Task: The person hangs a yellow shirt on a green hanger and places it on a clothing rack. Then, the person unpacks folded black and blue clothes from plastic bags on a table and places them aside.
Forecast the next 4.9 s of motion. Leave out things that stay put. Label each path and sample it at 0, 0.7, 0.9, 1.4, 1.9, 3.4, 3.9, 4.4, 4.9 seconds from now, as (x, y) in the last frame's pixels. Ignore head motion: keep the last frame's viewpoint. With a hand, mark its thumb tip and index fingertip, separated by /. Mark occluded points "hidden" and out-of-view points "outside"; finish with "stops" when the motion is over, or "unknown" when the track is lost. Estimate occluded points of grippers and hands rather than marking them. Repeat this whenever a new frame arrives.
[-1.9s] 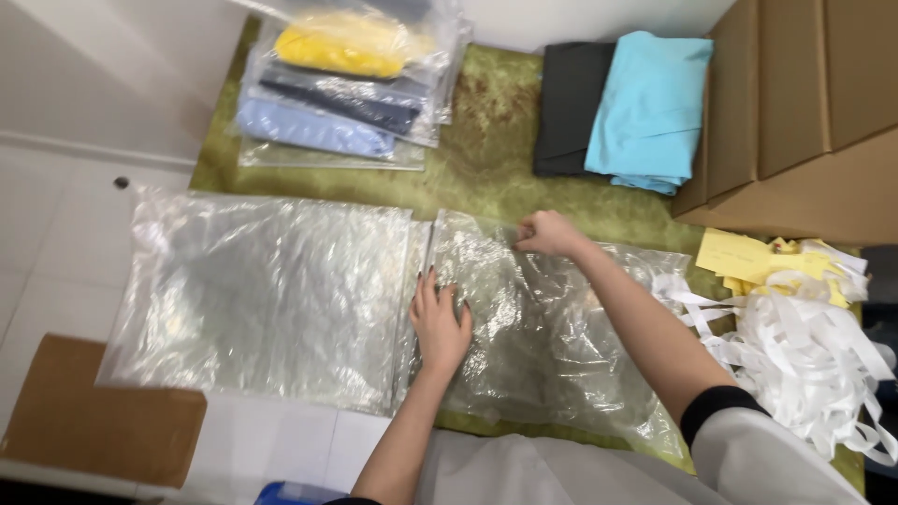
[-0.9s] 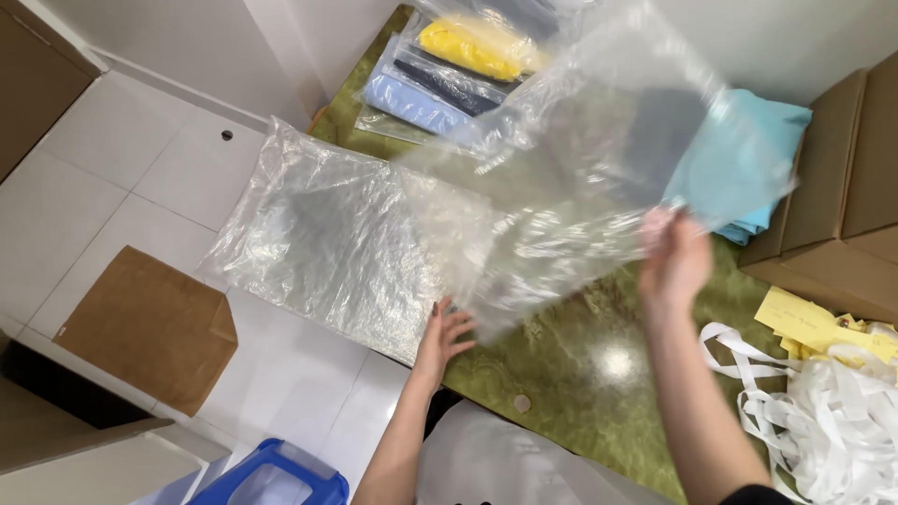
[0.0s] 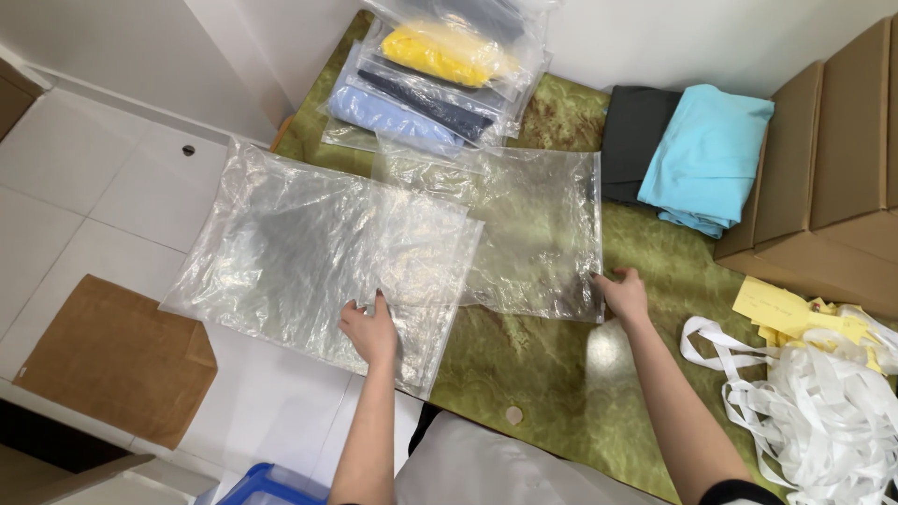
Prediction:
empty clear plastic zip bag: (487, 231) (474, 245) (422, 243) (336, 262) (330, 253) stops
left hand: (385, 295)/(357, 305) (310, 270)/(309, 278) (227, 257)/(224, 258) (166, 281)/(158, 286) (236, 239)/(202, 224) (324, 187)/(289, 167) (334, 212)/(303, 193) stops
right hand: (589, 279)/(613, 274) (591, 255)/(590, 250) (541, 264)/(534, 264) (395, 317)/(400, 329) (404, 264)/(411, 262) (375, 238)/(382, 203) (373, 237)/(379, 203) (391, 245)/(397, 211) (398, 249)/(405, 214)

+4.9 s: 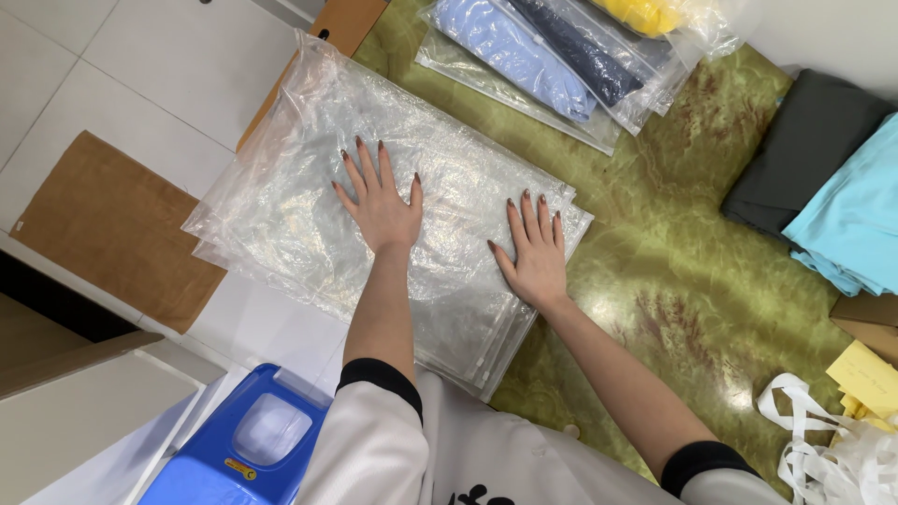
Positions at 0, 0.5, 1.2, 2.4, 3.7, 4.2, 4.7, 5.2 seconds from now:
clear plastic bag with folded black garment: (709, 10) (709, 10) (709, 10) (709, 10) (709, 10) (709, 10) outside outside
left hand: (415, 177)/(381, 147) (415, 178)/(381, 148) (415, 177)/(383, 148) (628, 309)/(625, 268) (629, 306)/(627, 265) (626, 280)/(631, 243) (629, 272)/(631, 232) (668, 228)/(654, 202)
right hand: (489, 244)/(509, 203) (489, 245)/(508, 205) (503, 253)/(518, 213) (686, 344)/(725, 324) (698, 305)/(732, 285) (697, 114)/(724, 97) (741, 6)/(731, 27) (825, 50)/(826, 68)

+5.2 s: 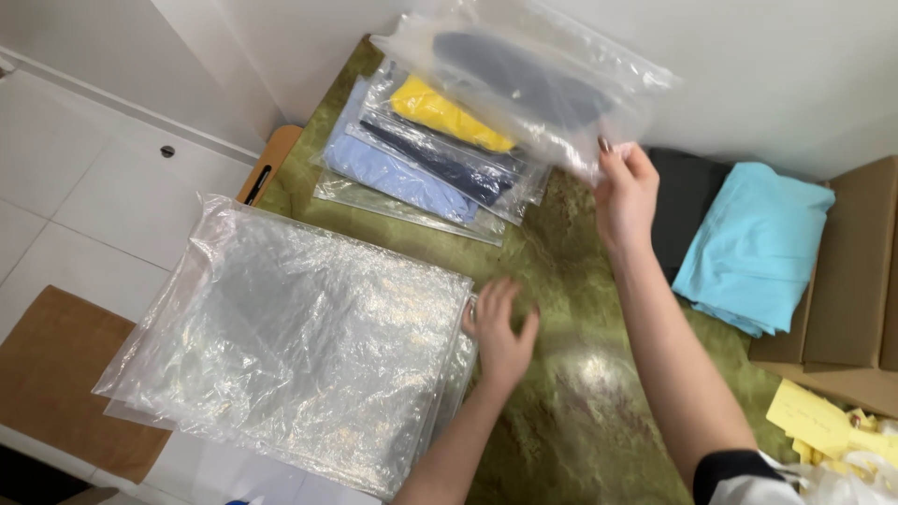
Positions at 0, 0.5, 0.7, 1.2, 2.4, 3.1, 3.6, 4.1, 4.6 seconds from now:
clear plastic bag with folded black garment: (522, 81) (565, 297) (577, 335) (630, 401) (614, 415) (620, 420) (660, 459) (686, 466) (673, 460)
left hand: (536, 310)/(522, 288) (554, 331)/(542, 324) (568, 384)/(559, 371) (604, 372)/(593, 353) (537, 413)/(528, 414) (577, 407)/(570, 411) outside (608, 427)/(548, 378) (598, 440)/(545, 403)
right hand: (606, 153)/(611, 166) (621, 402)/(627, 402) (643, 441)/(647, 441) (723, 445)/(724, 451) (643, 421)/(673, 389) (652, 418)/(667, 397) (716, 445)/(714, 455) outside outside

